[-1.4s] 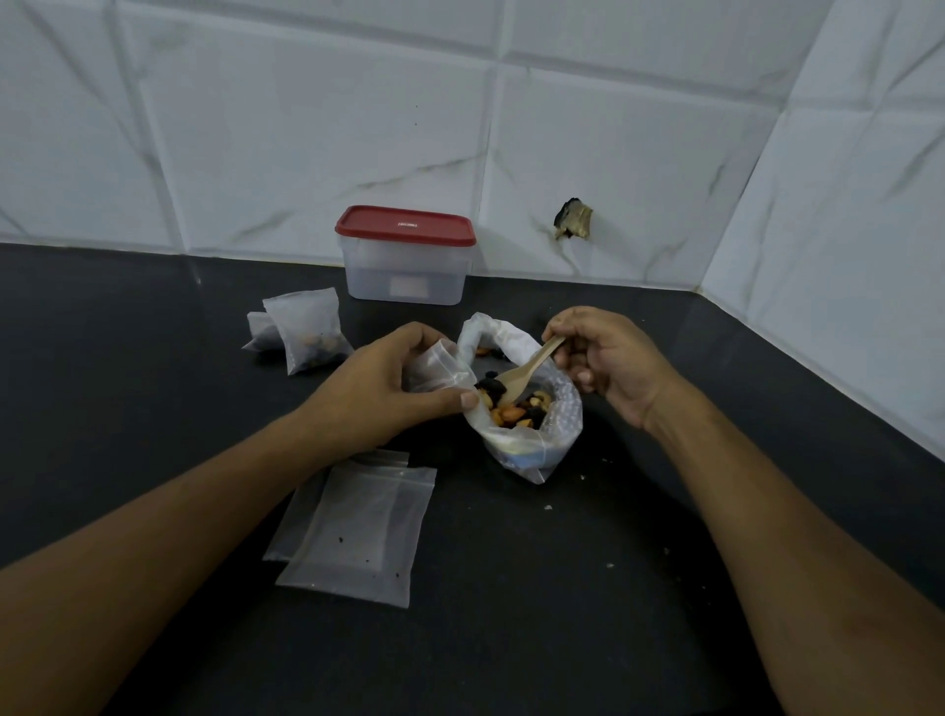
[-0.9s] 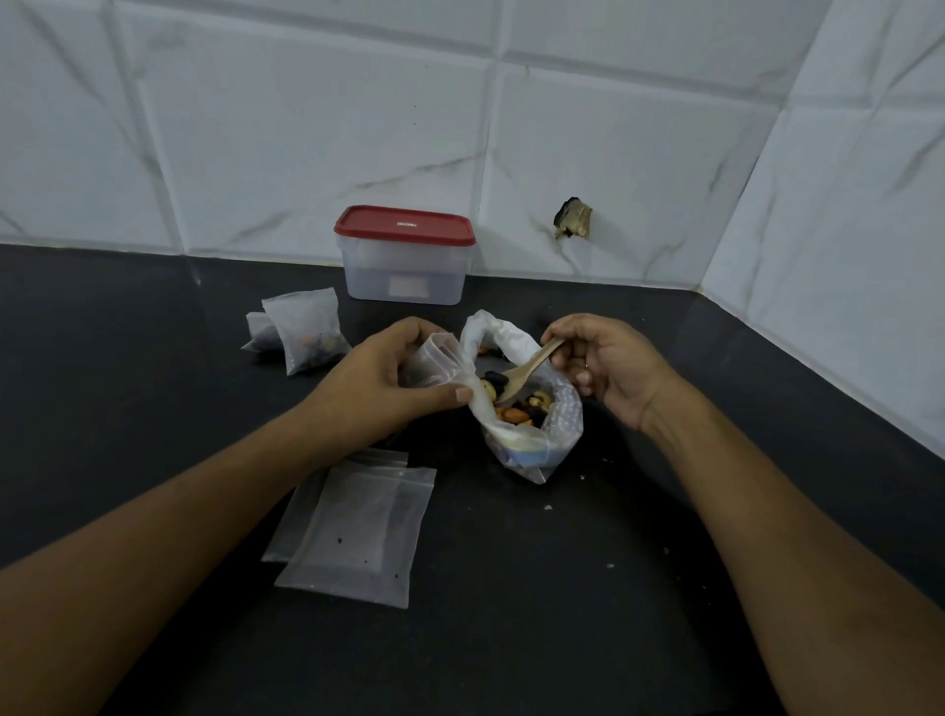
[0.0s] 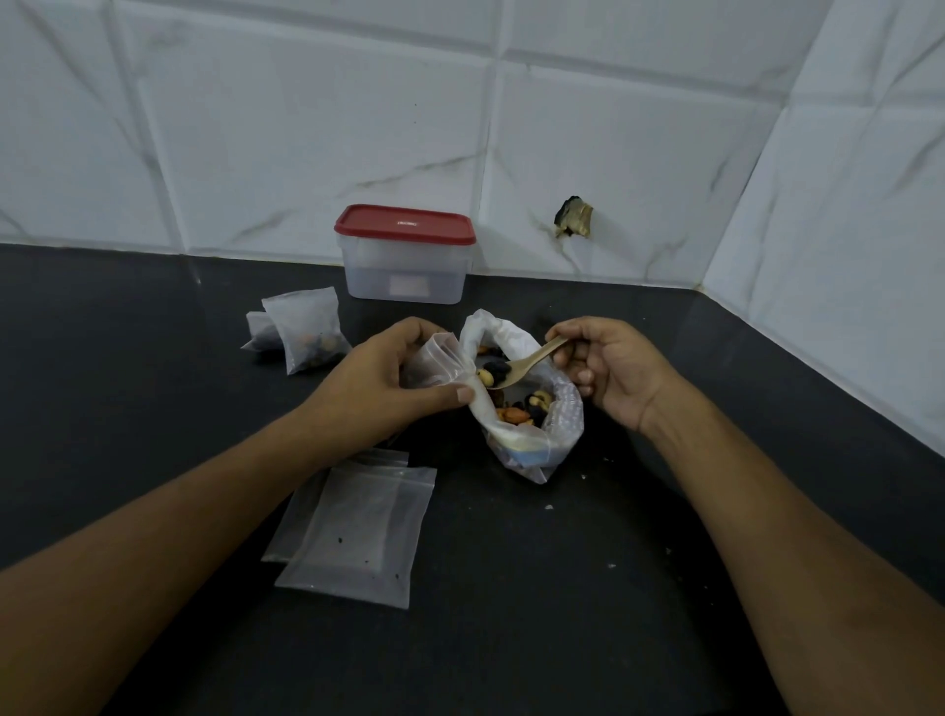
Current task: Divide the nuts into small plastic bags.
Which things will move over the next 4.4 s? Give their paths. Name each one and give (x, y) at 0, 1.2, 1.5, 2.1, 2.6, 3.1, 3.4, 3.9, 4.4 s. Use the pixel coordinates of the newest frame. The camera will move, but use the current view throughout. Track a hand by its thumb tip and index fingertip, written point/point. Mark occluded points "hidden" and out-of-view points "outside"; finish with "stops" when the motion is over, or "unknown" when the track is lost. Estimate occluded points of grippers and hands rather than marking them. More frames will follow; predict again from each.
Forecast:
small wooden spoon: (529, 363) (523, 355) (525, 359) (534, 322) (483, 342) (487, 326) (499, 316) (524, 356) (490, 370)
small clear zip bag with nuts: (434, 368) (434, 367) (433, 367) (435, 367) (434, 364) (431, 362) (429, 361) (423, 362) (412, 377)
left hand: (471, 392)/(459, 340) (469, 390)/(457, 341) (469, 391)/(456, 341) (472, 392)/(458, 340) (470, 391)/(456, 340) (468, 383)/(453, 337) (468, 380)/(451, 334) (468, 380)/(448, 323) (413, 332)/(437, 343)
right hand: (557, 329)/(546, 341) (556, 326)/(542, 335) (554, 329)/(539, 341) (575, 300)/(562, 308) (499, 329)/(487, 328) (511, 318)/(500, 315) (541, 296)/(530, 306) (557, 325)/(556, 340) (532, 284)/(537, 302)

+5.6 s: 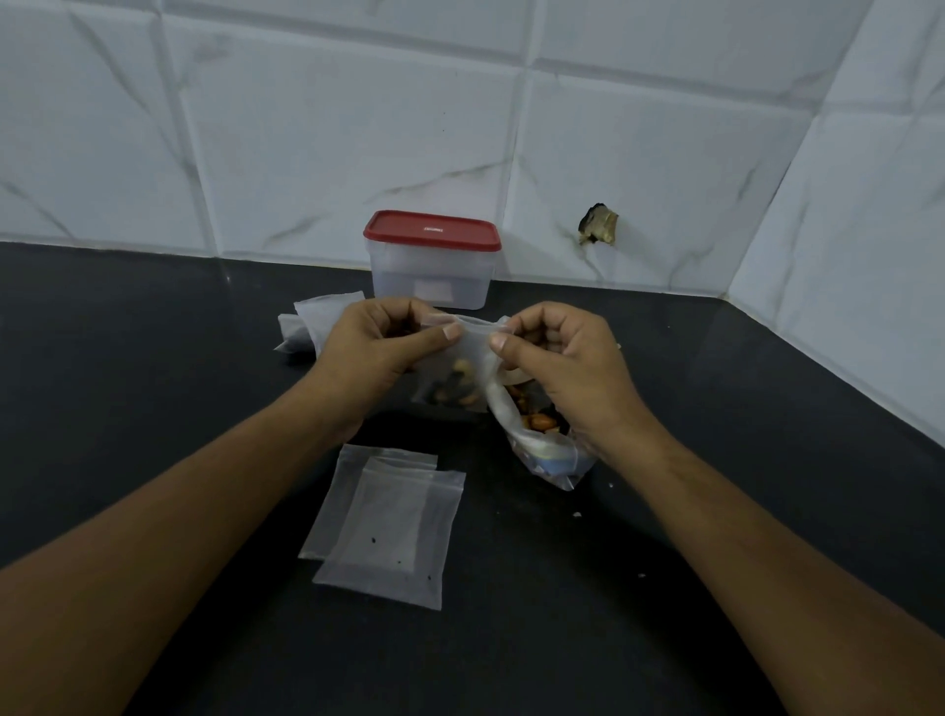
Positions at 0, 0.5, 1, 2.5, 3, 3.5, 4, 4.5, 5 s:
small clear zip bag with nuts: (453, 365) (454, 371) (453, 377) (452, 374) (455, 372) (458, 375) (453, 362) (445, 353) (435, 351)
left hand: (452, 333)/(451, 334) (454, 341)/(457, 340) (463, 343)/(463, 341) (467, 345)/(468, 335) (461, 338)/(459, 335) (463, 344)/(460, 345) (449, 320)/(443, 327) (433, 309)/(423, 320) (421, 301)/(412, 317)
right hand: (496, 341)/(501, 339) (493, 347)/(496, 347) (492, 344)/(490, 346) (494, 345)/(496, 346) (498, 344)/(499, 345) (485, 348)/(481, 343) (495, 337)/(495, 342) stops

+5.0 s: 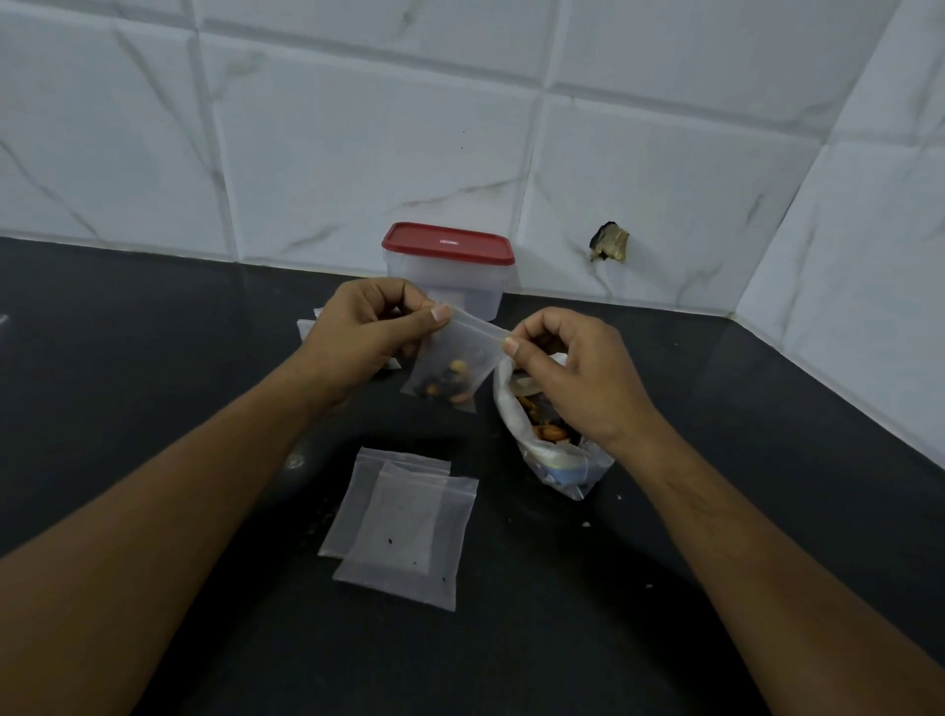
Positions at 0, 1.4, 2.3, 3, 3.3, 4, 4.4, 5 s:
small clear zip bag with nuts: (453, 360) (333, 332) (322, 336) stops
small clear zip bag: (408, 534) (411, 531) (477, 358) (484, 353) (490, 359) (487, 368) (482, 363) (470, 366)
left hand: (441, 312)/(432, 327) (316, 301)/(307, 274) (495, 346)/(488, 359) (484, 349)/(482, 366) (478, 349)/(474, 368) (490, 347)/(487, 340) (518, 404)/(506, 310) (504, 377)/(489, 327)
right hand: (512, 341)/(510, 348) (431, 480)/(443, 477) (491, 374)/(491, 354) (501, 366)/(502, 369) (518, 362)/(515, 372) (509, 361)/(497, 357) (502, 353)/(492, 353) (557, 319)/(556, 318)

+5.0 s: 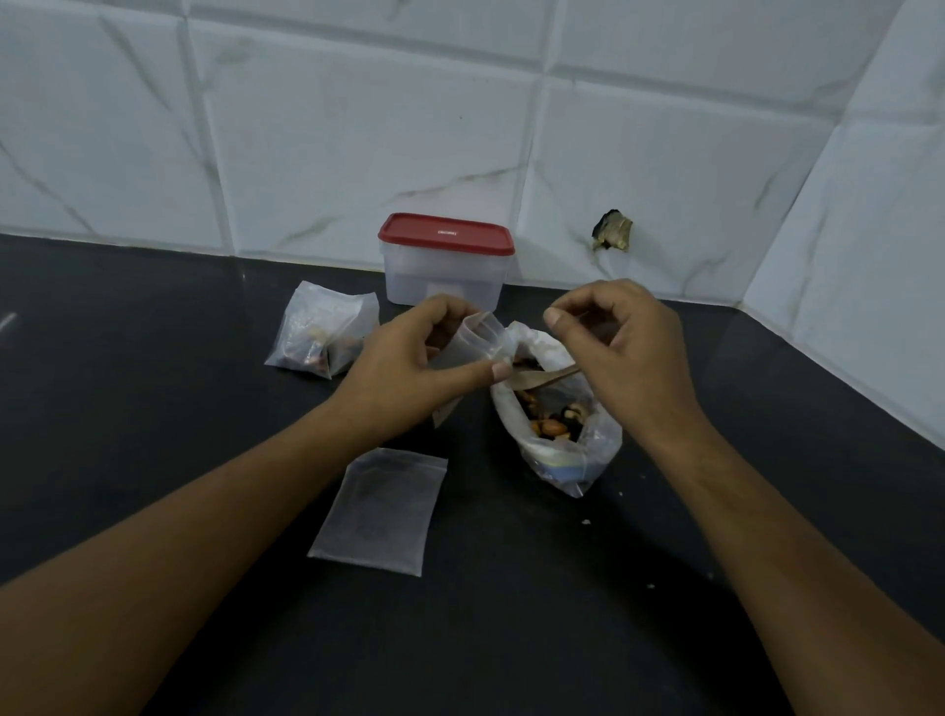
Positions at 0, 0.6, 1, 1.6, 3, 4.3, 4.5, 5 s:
small wooden spoon: (558, 373) (561, 367) (556, 346) (565, 357) (578, 364) (550, 318) (575, 315) (591, 343)
small clear zip bag: (465, 359) (471, 374) stops
left hand: (501, 370)/(484, 319) (512, 391)/(501, 339) (509, 394)/(504, 347) (519, 400)/(502, 351) (518, 401)/(504, 348) (512, 391)/(500, 348) (510, 393)/(500, 349) (522, 399)/(503, 350)
right hand: (556, 310)/(554, 308) (582, 329)/(596, 344) (578, 328)/(564, 328) (592, 329)/(576, 337) (611, 334)/(593, 345) (584, 302)/(571, 304) (608, 293)/(593, 299) (593, 305)/(589, 331)

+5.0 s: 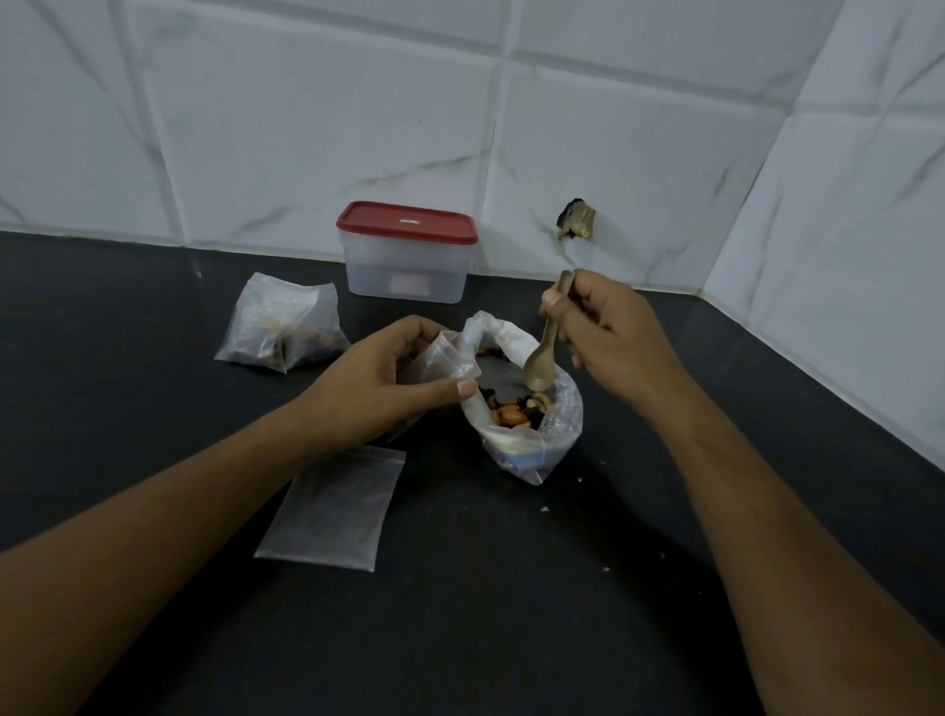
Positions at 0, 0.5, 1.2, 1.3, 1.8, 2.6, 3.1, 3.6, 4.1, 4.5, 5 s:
small wooden spoon: (551, 331) (547, 327) (561, 333) (558, 332) (565, 326) (562, 342) (549, 346) (538, 356) (544, 353) (541, 323) (481, 336)
right hand: (552, 293)/(548, 319) (544, 290)/(544, 318) (557, 288)/(558, 321) (550, 290)/(560, 325) (563, 276)/(568, 316) (569, 288)/(559, 321) (562, 298)/(551, 326) (548, 318)/(535, 340) (564, 319)/(551, 337) (571, 293)/(557, 305) (500, 324)/(486, 324)

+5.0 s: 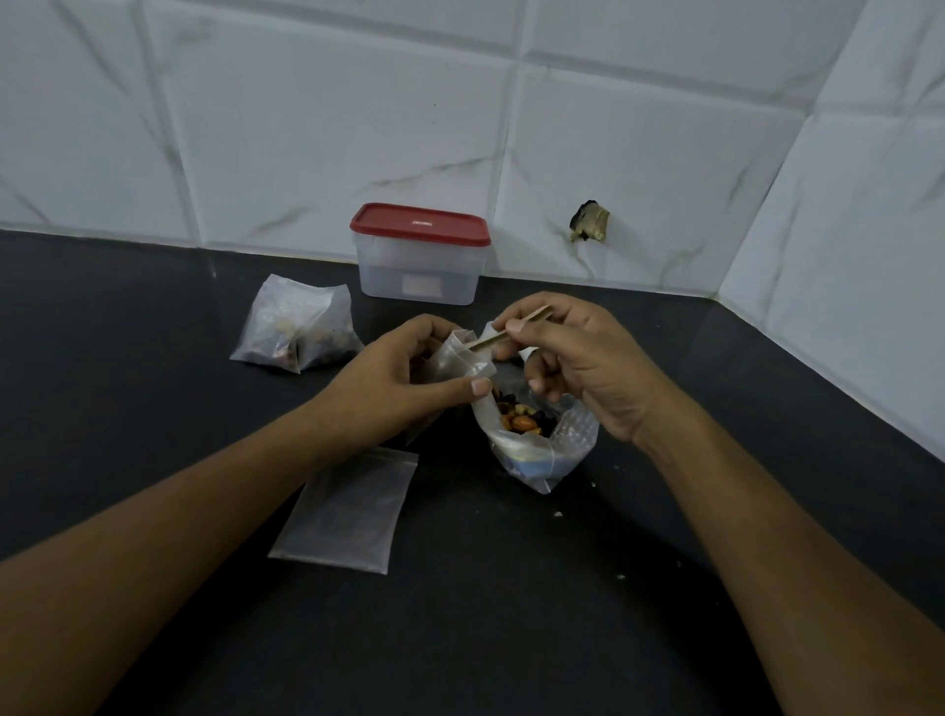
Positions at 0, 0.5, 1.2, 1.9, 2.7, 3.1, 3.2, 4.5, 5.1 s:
small wooden spoon: (495, 338) (542, 302) (536, 352) (554, 349) (500, 340) (523, 311) (534, 308) (560, 349) (498, 340)
right hand: (513, 326)/(500, 327) (574, 283)/(560, 286) (550, 328)/(541, 336) (576, 318)/(565, 332) (516, 324)/(503, 326) (553, 292)/(539, 296) (566, 287)/(554, 291) (580, 318)/(573, 330) (517, 334)/(504, 327)

